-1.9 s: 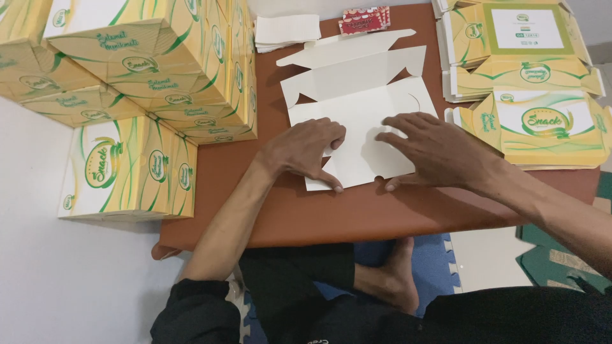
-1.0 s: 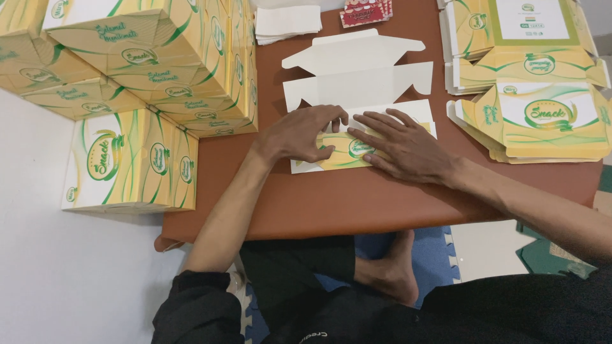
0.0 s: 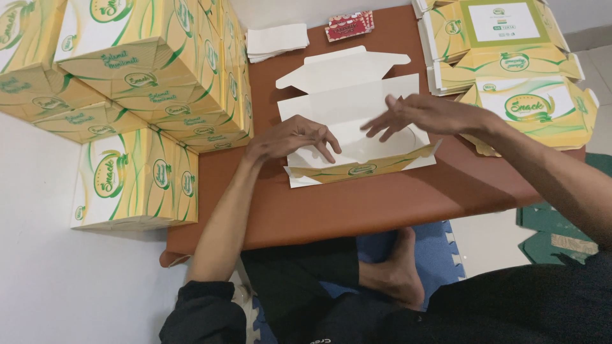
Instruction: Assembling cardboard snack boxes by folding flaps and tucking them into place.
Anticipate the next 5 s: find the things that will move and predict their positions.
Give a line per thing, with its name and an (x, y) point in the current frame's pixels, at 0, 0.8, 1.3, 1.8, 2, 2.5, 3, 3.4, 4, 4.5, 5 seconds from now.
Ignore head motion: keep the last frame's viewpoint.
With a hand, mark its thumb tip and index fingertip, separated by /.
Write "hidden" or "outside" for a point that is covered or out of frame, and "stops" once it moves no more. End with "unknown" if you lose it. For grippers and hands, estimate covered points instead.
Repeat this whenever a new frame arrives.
yellow cardboard snack box: (354, 124) (363, 144) (344, 136) (346, 136) (345, 134) (352, 133) (352, 132) (357, 135) (358, 142) (362, 145) (423, 95)
left hand: (326, 127)/(332, 156) (339, 195)/(334, 170) (309, 101)/(297, 135) (306, 97)/(289, 130) (311, 100)/(308, 113) (337, 169)/(331, 141) (355, 159)/(347, 134) (354, 155)/(353, 139) (345, 160)/(334, 144) (333, 157)/(331, 144) (329, 131)/(330, 86)
right hand: (390, 92)/(371, 131) (392, 104)/(385, 89) (372, 150)/(366, 147) (377, 157)/(366, 143) (377, 155)/(366, 141) (378, 147)/(367, 142) (378, 148)/(369, 143) (383, 117)/(377, 105) (404, 87)/(400, 57) (418, 62)/(417, 71) (492, 74)/(534, 64)

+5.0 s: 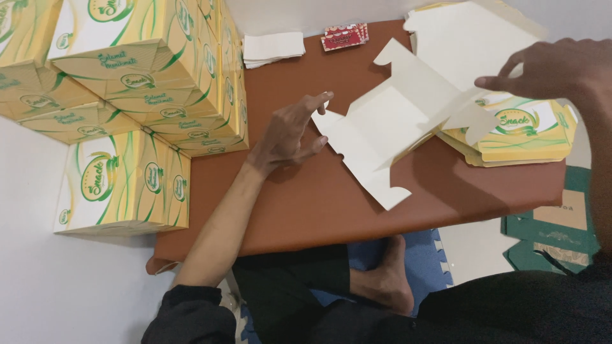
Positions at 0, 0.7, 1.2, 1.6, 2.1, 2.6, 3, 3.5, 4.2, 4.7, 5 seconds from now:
yellow cardboard snack box: (416, 105) (400, 98) (392, 98) (391, 102) (391, 98) (386, 98) (383, 98) (378, 98) (373, 100) (358, 112) (357, 123)
left hand: (326, 137)/(329, 94) (334, 158)/(334, 145) (349, 139)/(337, 124) (352, 146)/(348, 127) (353, 145)/(353, 121) (347, 140)/(348, 117) (347, 142)/(351, 118) (349, 141)/(350, 117) (349, 147)/(352, 122) (307, 133)/(320, 106) (322, 138)/(330, 118)
right hand: (482, 87)/(521, 80) (384, 135)/(377, 131) (367, 139)/(361, 137) (362, 141)/(359, 138) (361, 142)/(359, 137) (433, 168)/(388, 121) (381, 135)/(385, 124) (376, 138)/(377, 133) (365, 146)/(362, 138) (378, 139)/(381, 140) (399, 109)/(385, 100)

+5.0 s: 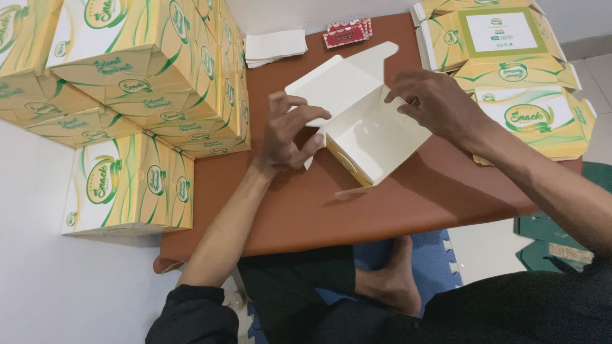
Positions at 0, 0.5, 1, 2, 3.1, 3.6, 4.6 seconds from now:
yellow cardboard snack box: (359, 122) (346, 103) (342, 94) (339, 90) (337, 93) (352, 99) (361, 127)
left hand: (323, 138)/(331, 118) (341, 138)/(346, 125) (346, 132)/(352, 110) (336, 125)/(331, 122) (344, 135)/(356, 118) (341, 139)/(348, 131) (326, 125)/(327, 136)
right hand: (402, 107)/(387, 98) (384, 130)/(371, 121) (376, 134)/(385, 125) (371, 133)/(378, 117) (360, 136)/(364, 116) (385, 95)/(385, 90) (353, 47)/(349, 35)

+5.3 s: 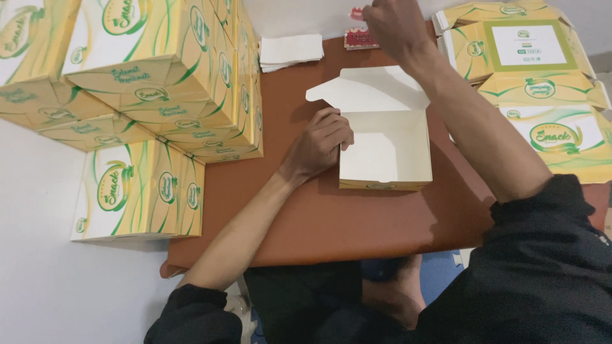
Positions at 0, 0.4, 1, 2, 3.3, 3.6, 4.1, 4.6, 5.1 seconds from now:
yellow cardboard snack box: (382, 136) (384, 132) (384, 137) (379, 143) (373, 132) (381, 131) (360, 115) (361, 122) (364, 122)
red thank-you card: (360, 13) (359, 54) (356, 140) (356, 140) (356, 140) (356, 140) (356, 140) (356, 140) hidden
white paper napkin: (292, 50) (292, 50) (292, 50) (293, 51) (358, 131) stops
left hand: (344, 134)/(347, 145) (344, 133)/(345, 143) (343, 139)/(345, 148) (349, 141)/(350, 150) (315, 104)/(306, 78) (310, 101)/(305, 88) (304, 100)/(297, 81) (325, 115)/(311, 84) (327, 116)/(325, 94)
right hand: (372, 14)/(375, 23) (374, 12)/(380, 11) (352, 52)/(346, 53) (311, 41)/(309, 37) (430, 83)/(448, 75) (432, 78)/(432, 48) (417, 98)/(420, 77) (395, 115)/(401, 77) (400, 115)/(402, 84)

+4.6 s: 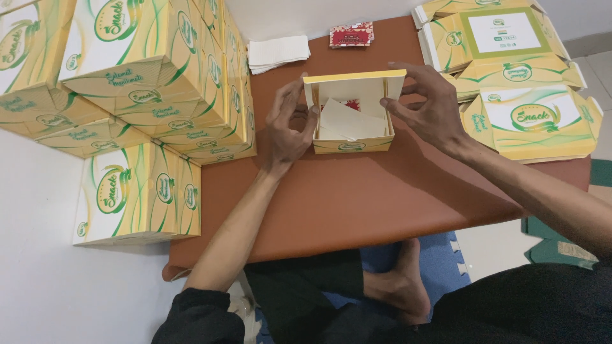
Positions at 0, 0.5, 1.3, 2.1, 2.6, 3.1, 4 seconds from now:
yellow cardboard snack box: (354, 112) (357, 112) (354, 109) (353, 103) (352, 102) (365, 92) (360, 70)
left hand: (318, 108)/(303, 77) (320, 108)/(317, 86) (336, 137)/(341, 104) (343, 142)/(349, 121) (342, 133)/(349, 123) (318, 107)/(315, 83) (339, 126)/(338, 116)
right hand: (386, 104)/(391, 65) (391, 103)/(391, 73) (387, 122)/(370, 106) (370, 135)/(368, 111) (368, 131)/(360, 118) (380, 116)/(389, 95) (394, 138)/(394, 71)

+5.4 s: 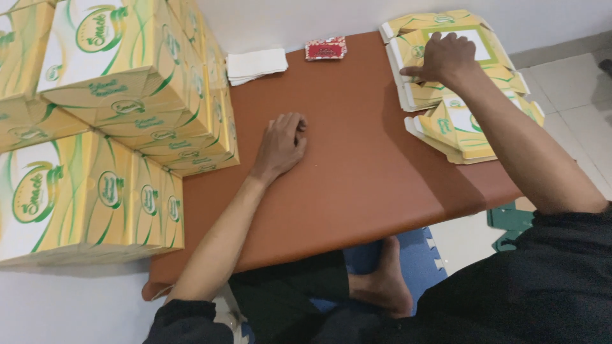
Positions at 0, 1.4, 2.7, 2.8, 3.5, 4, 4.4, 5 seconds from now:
yellow cardboard snack box: (461, 86) (455, 53) (344, 134) (338, 133) (329, 129) stops
left hand: (301, 137)/(303, 128) (295, 123)/(290, 92) (325, 167)/(324, 126) (320, 166)/(321, 126) (317, 162)/(317, 124) (295, 175)/(316, 128) (309, 179)/(314, 128) (334, 180)/(330, 165)
right hand: (401, 73)/(442, 61) outside/(509, 5) (403, 135)/(410, 105) (407, 151)/(411, 131) (376, 178)/(375, 172) (382, 184)/(376, 173) stops

